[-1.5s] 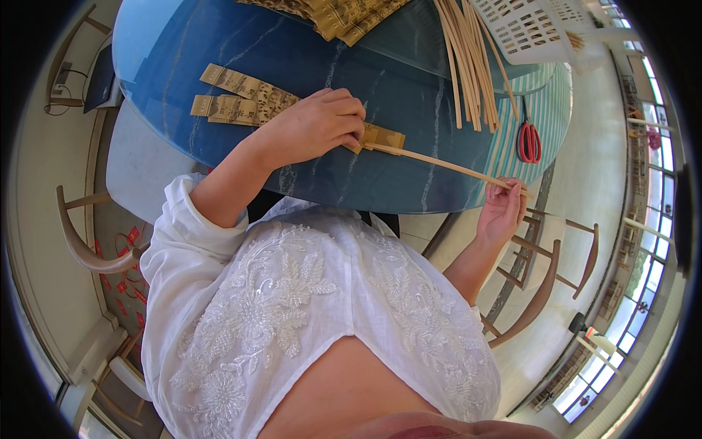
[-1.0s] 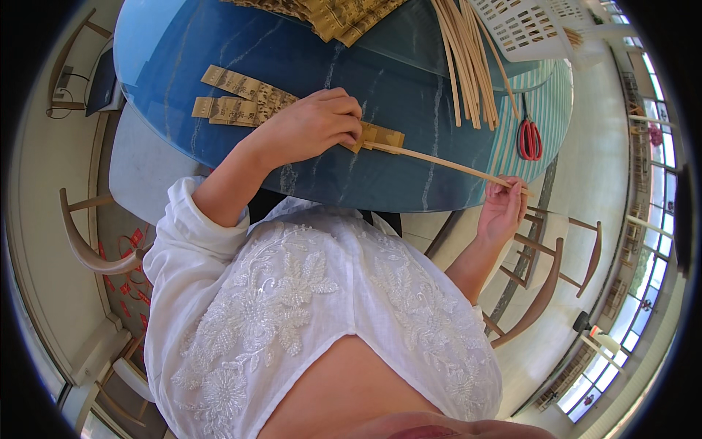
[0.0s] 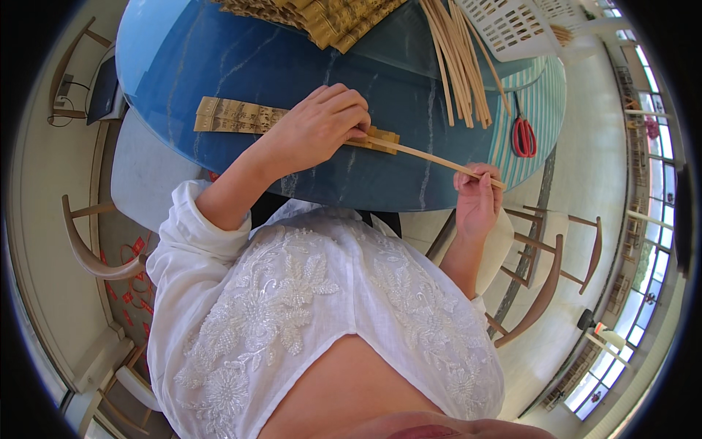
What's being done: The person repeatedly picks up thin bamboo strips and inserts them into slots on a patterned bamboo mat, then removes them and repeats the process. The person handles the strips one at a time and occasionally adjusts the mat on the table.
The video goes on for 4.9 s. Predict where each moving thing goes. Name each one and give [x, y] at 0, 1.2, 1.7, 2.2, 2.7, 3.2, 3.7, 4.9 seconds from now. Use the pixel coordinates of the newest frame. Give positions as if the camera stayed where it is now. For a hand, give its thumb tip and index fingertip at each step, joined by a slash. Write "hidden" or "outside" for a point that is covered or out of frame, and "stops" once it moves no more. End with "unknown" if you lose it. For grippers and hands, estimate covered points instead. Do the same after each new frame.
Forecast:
gold printed paper sleeve: [274, 120] [253, 116] [257, 114] [261, 112] [259, 110] [261, 111] [259, 111] [256, 111]
thin bamboo stick: [430, 157] [365, 139] [360, 130] [364, 130] [365, 128] [372, 136] [371, 134] [365, 139]
thin bamboo stick: hidden hidden hidden hidden [469, 147] [453, 148] [446, 146] [369, 132]
left hand: [360, 135]/[360, 126] [268, 123]/[287, 134] [267, 119]/[282, 131] [268, 116]/[282, 130] [270, 115]/[285, 126] [271, 117]/[286, 127] [269, 117]/[287, 126] [276, 118]/[299, 128]
right hand: [488, 177]/[476, 171] [439, 159]/[425, 149] [446, 134]/[458, 121] [457, 122]/[463, 109] [560, 197]/[551, 186] [553, 188]/[541, 177] [548, 189]/[540, 176] [417, 151]/[411, 139]

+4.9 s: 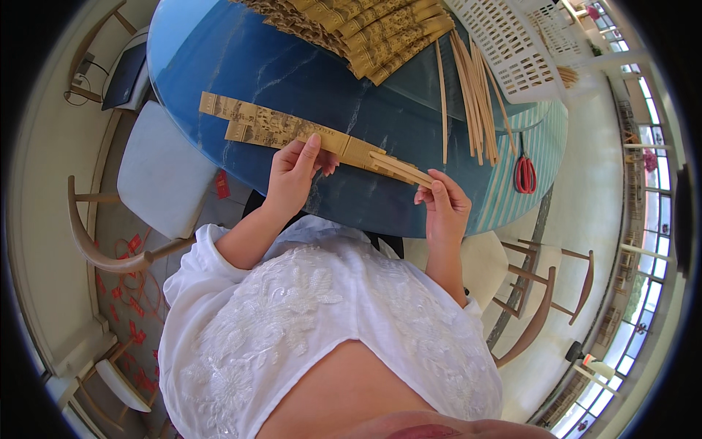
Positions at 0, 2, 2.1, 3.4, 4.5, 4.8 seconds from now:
gold printed paper sleeve: [292, 127] [308, 136] [307, 136] [376, 180] outside hidden
left hand: [311, 138]/[330, 150] [341, 164]/[349, 172] [340, 163]/[349, 170] [277, 175]/[284, 174] outside/[263, 2] [354, 136]/[355, 120]
right hand: [433, 183]/[428, 171] [401, 194]/[385, 178] [400, 194]/[385, 178] [469, 192]/[462, 182] [419, 168]/[417, 149] [430, 161]/[430, 146]

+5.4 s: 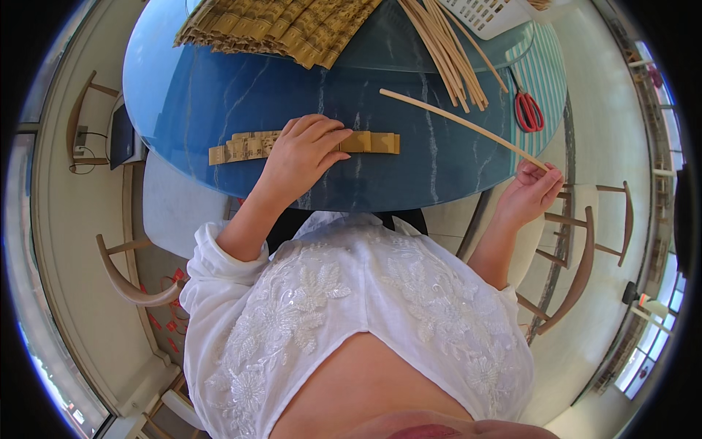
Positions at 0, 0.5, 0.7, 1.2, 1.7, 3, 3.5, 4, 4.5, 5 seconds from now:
gold printed paper sleeve: [274, 145] [278, 146] [280, 144] [281, 144] [279, 144] [275, 146] [275, 146] [272, 152] [290, 143] [270, 152]
thin bamboo stick: [469, 124] [462, 154] [470, 202] [422, 179] [438, 159] [432, 162] [426, 159] [401, 152] [392, 150] [369, 169]
left hand: [344, 152]/[347, 132] [359, 149]/[359, 138] [360, 148]/[361, 137] [360, 145]/[360, 138] [357, 145]/[357, 139] [358, 145]/[357, 138] [359, 145]/[358, 138] [359, 145]/[358, 137] [333, 164]/[334, 169] [298, 160]/[322, 162]
right hand: [559, 174]/[546, 166] [551, 160]/[534, 159] [546, 151]/[528, 158] [422, 181]/[402, 198] [454, 173]/[448, 154] [456, 174]/[449, 160] [457, 173]/[450, 158] [452, 168]/[444, 153] [441, 166]/[431, 150] [415, 186]/[404, 168]

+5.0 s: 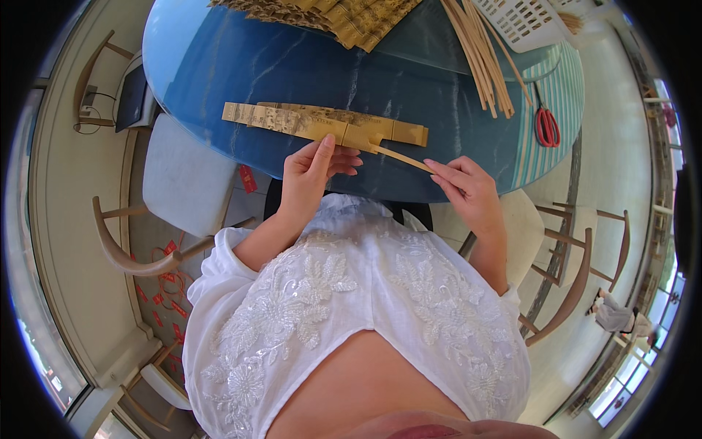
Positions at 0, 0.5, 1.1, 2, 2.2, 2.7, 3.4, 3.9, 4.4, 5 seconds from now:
gold printed paper sleeve: [301, 124] [257, 144] [229, 152] [262, 138] [254, 137] [246, 127] [256, 121] [252, 122] [256, 126] [260, 128]
thin bamboo stick: [397, 157] [341, 171] [338, 172] [348, 182] [345, 172] hidden hidden hidden hidden hidden
thin bamboo stick: hidden hidden hidden hidden hidden hidden [480, 101] [446, 146] [408, 142] [355, 144]
left hand: [326, 138]/[350, 144] [284, 156]/[303, 148] [269, 163]/[281, 152] [306, 169]/[319, 163] [307, 164]/[319, 157] [297, 146]/[305, 134] [306, 134]/[317, 123] [300, 133]/[313, 123] [297, 133]/[312, 124] [313, 141]/[325, 131]
right hand: [437, 181]/[430, 161] [377, 194]/[366, 174] [398, 198]/[385, 186] [355, 194]/[352, 187] [352, 183]/[351, 175] [498, 121]/[510, 110] [570, 167]/[559, 155] [548, 164]/[537, 155] [490, 163]/[484, 153] [367, 151]/[361, 137]

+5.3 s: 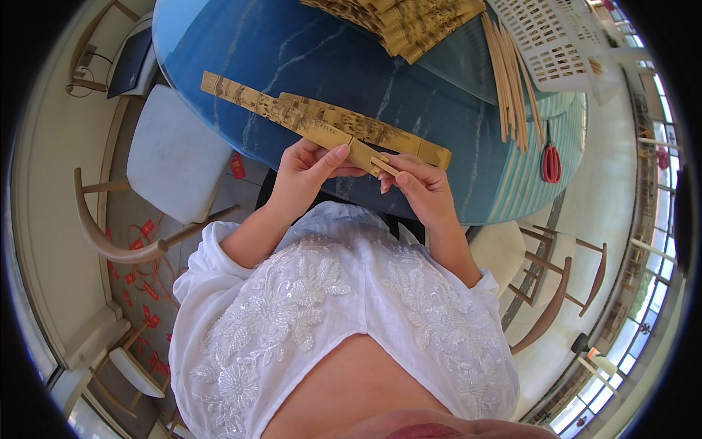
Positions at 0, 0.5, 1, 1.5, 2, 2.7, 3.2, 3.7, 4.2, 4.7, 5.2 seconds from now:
gold printed paper sleeve: [294, 119] [295, 116] [293, 117] [351, 151] [391, 166] outside outside hidden hidden hidden hidden
gold printed paper sleeve: [366, 125] [366, 125] [366, 125] [366, 125] [366, 125] [366, 125] [366, 125] [366, 125] [362, 128] [344, 124] [344, 125]
thin bamboo stick: hidden hidden hidden hidden hidden hidden hidden hidden hidden [517, 170] [498, 187]
left hand: [340, 148]/[353, 137] [346, 154]/[358, 144] [349, 153]/[361, 143] [306, 136]/[327, 126] [292, 161]/[300, 165] outside outside [378, 149]/[386, 130] [367, 145]/[374, 126] [412, 167]/[421, 154] [417, 161]/[426, 148]
right hand: [398, 176]/[382, 159] [380, 177]/[368, 153] [380, 172]/[373, 153] [456, 170]/[447, 160] [494, 173]/[483, 166] [475, 161]/[467, 156] [471, 161]/[464, 157] [522, 160]/[525, 156] [500, 135]/[508, 129] [577, 236]/[568, 225] [563, 220]/[551, 214]

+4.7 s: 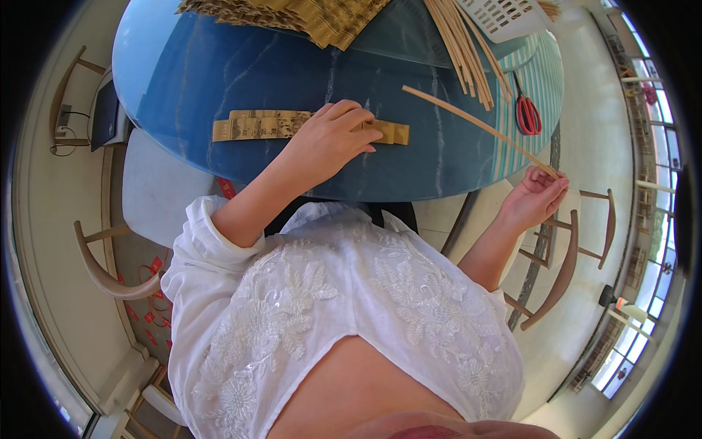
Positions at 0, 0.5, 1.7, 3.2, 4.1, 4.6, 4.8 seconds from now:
gold printed paper sleeve: [296, 125] [298, 126] [297, 128] [326, 93] [296, 109] stops
thin bamboo stick: [488, 128] [472, 151] [420, 135] hidden hidden hidden hidden
thin bamboo stick: hidden hidden hidden hidden hidden [521, 93] [500, 105]
left hand: [370, 150]/[377, 135] [376, 143]/[382, 128] [384, 129]/[381, 122] [347, 155]/[343, 150] [291, 112]/[304, 112] stops
right hand: [568, 183]/[556, 173] [550, 170]/[537, 167] [498, 142]/[485, 141] [435, 138]/[416, 130] [471, 80]/[478, 81] [557, 160]/[554, 157] [567, 186]/[561, 179]

